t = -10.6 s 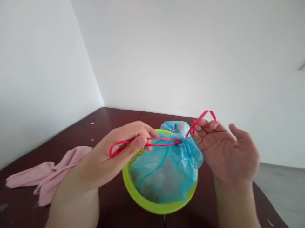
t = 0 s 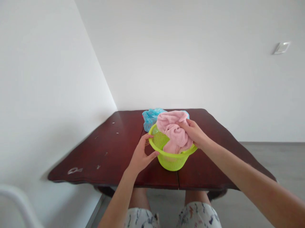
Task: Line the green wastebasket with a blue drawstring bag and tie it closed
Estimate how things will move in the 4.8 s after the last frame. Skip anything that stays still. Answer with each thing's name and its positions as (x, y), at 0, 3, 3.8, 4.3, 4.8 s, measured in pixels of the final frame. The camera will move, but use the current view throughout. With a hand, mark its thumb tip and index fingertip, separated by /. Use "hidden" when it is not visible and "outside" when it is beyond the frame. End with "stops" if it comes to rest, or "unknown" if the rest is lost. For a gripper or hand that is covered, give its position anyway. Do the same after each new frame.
green plastic wastebasket: (172, 151) (172, 139) stops
pink towel: (174, 131) (121, 147) (116, 148) stops
left hand: (159, 152)/(153, 138) (119, 153)/(114, 146) (119, 156)/(114, 145) (141, 120)/(141, 121) (155, 105)/(157, 109)

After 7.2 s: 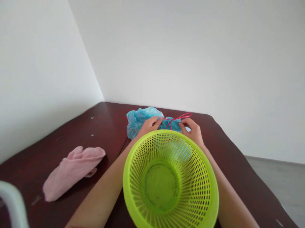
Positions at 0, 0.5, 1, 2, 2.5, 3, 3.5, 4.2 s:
blue drawstring bag: (142, 120) (150, 120) (154, 119) (165, 115) stops
blue drawstring bag: (173, 125) (179, 122) (193, 128) (176, 130) (177, 133) (174, 131) stops
left hand: (163, 118)/(162, 124) (146, 113)/(140, 108) unknown
right hand: (179, 123)/(181, 127) (196, 115)/(197, 120) (206, 113)/(205, 118) (174, 125)/(173, 126) (170, 130)/(173, 129) (174, 128)/(175, 129) stops

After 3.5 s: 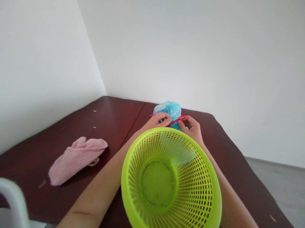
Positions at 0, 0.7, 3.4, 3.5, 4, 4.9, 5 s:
left hand: (172, 122)/(170, 124) (169, 124)/(167, 126) (166, 121)/(166, 120) (166, 119)/(166, 119) (171, 123)/(169, 123) (162, 110)/(158, 114) (163, 112)/(158, 115)
right hand: (178, 121)/(179, 123) (176, 122)/(178, 124) (198, 118)/(198, 122) (195, 118)/(195, 119) (179, 121)/(181, 113) (212, 116)/(211, 119) (212, 117)/(212, 120)

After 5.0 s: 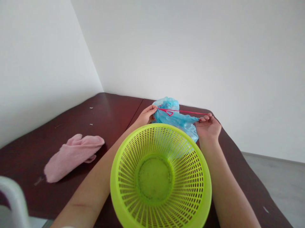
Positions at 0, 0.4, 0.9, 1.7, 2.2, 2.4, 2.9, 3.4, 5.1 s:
blue drawstring bag: (179, 122) (179, 122) (178, 122) (188, 132) (189, 133) (184, 128) (174, 116) (174, 116) (172, 118)
left hand: (160, 108)/(155, 111) (155, 108)/(147, 110) (138, 91)/(140, 102) (167, 123)/(164, 124) (168, 122)/(166, 121) (165, 118)/(161, 116) (152, 104)/(152, 103) (149, 101)/(149, 98) (153, 104)/(152, 101)
right hand: (210, 113)/(209, 116) (216, 113)/(216, 122) (234, 107)/(224, 124) (222, 106)/(217, 126) (206, 107)/(208, 124) (183, 119)/(191, 122) (194, 118)/(192, 117) (201, 118)/(208, 99) (175, 130)/(174, 126)

